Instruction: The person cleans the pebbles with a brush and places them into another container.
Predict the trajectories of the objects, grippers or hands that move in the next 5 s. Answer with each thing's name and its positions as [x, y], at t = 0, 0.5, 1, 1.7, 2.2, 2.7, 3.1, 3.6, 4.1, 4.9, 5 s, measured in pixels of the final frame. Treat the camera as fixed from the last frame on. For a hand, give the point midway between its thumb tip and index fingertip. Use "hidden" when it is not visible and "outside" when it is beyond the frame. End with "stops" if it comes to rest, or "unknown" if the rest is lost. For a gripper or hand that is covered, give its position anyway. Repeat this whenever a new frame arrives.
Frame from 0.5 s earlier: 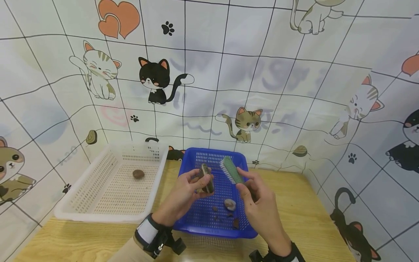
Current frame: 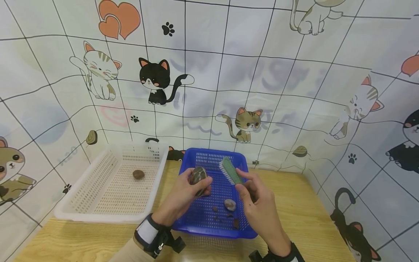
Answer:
green scrub brush: [234, 175] [234, 176] [232, 178] [229, 180] [229, 181] [226, 183] [228, 181] [228, 181] [225, 183] [229, 180] [231, 179]
large mottled green-gray pebble: [198, 180] [200, 179] [205, 178] [209, 178] [210, 178] [209, 178] [211, 178] [212, 179] [210, 179] [215, 184] [216, 184]
left hand: [210, 176] [208, 174] [212, 173] [211, 173] [215, 175] [214, 174] [215, 174] [216, 175] [215, 175] [218, 179] [219, 180]
right hand: [239, 178] [239, 178] [237, 180] [233, 182] [233, 182] [231, 187] [234, 186] [233, 186] [230, 187] [232, 184] [234, 184]

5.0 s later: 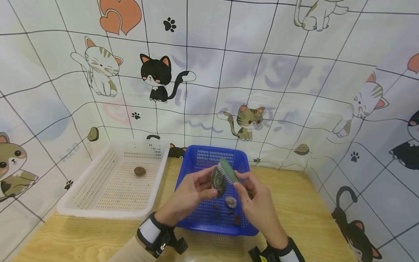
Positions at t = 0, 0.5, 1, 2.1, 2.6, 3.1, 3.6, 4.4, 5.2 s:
large mottled green-gray pebble: [218, 182] [211, 176] [211, 175] [219, 182] [213, 173] [220, 183] [212, 176] [218, 181] [211, 173]
left hand: [221, 177] [216, 171] [216, 172] [222, 177] [219, 170] [223, 178] [217, 173] [222, 177] [216, 170]

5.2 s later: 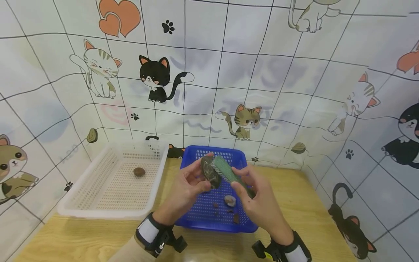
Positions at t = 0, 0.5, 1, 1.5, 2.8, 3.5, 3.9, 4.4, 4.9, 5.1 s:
green scrub brush: [231, 175] [219, 178] [228, 180] [218, 183] [219, 171] [233, 171] [238, 170] [248, 166] [252, 165] [253, 164]
large mottled green-gray pebble: [210, 172] [209, 170] [207, 168] [204, 164] [210, 177] [203, 168] [183, 164] [160, 154] [154, 153] [155, 154]
left hand: [215, 168] [216, 168] [213, 166] [214, 166] [215, 171] [207, 165] [185, 161] [161, 151] [156, 152] [156, 156]
right hand: [235, 181] [224, 183] [235, 188] [223, 187] [224, 176] [239, 177] [244, 174] [253, 170] [257, 169] [258, 169]

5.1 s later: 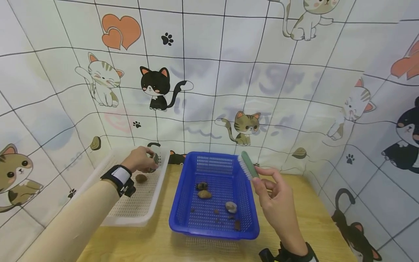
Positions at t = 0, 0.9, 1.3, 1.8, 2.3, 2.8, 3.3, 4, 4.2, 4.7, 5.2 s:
green scrub brush: [251, 170] [250, 169] [250, 169] [250, 169] [250, 169] [251, 167] [252, 167] [253, 166] [253, 166] [248, 170] [236, 175]
large mottled green-gray pebble: [156, 160] [153, 177] stops
pale gray-white pebble: [231, 207] [231, 207] [231, 207] [231, 207] hidden hidden hidden [231, 187] [229, 183] [223, 170] [215, 170]
left hand: [157, 162] [157, 170] [171, 152] [222, 177] [237, 206] [238, 207] [237, 209] [234, 192] [234, 186] [229, 170] [219, 164]
right hand: [256, 174] [257, 174] [256, 174] [256, 173] [256, 173] [257, 172] [258, 173] [258, 171] [258, 172] [254, 173] [243, 179]

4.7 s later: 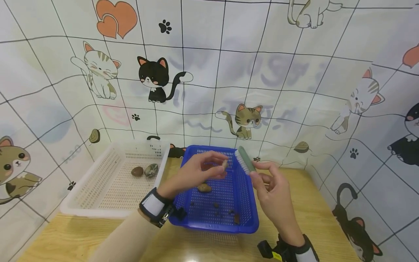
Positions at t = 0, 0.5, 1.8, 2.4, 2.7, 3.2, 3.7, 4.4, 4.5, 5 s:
green scrub brush: [248, 164] [237, 170] [229, 175] [230, 176] [229, 175] [227, 176] [232, 173] [228, 175] stops
pale gray-white pebble: [223, 165] [214, 165] [215, 166] [214, 164] [217, 172] [211, 163] [217, 170] [216, 170] [216, 169] [213, 168]
left hand: [229, 165] [219, 159] [219, 163] [217, 162] [221, 166] [215, 161] [220, 165] [221, 166] [219, 165] [218, 165]
right hand: [255, 168] [244, 174] [234, 178] [234, 179] [232, 179] [231, 179] [236, 177] [233, 180] stops

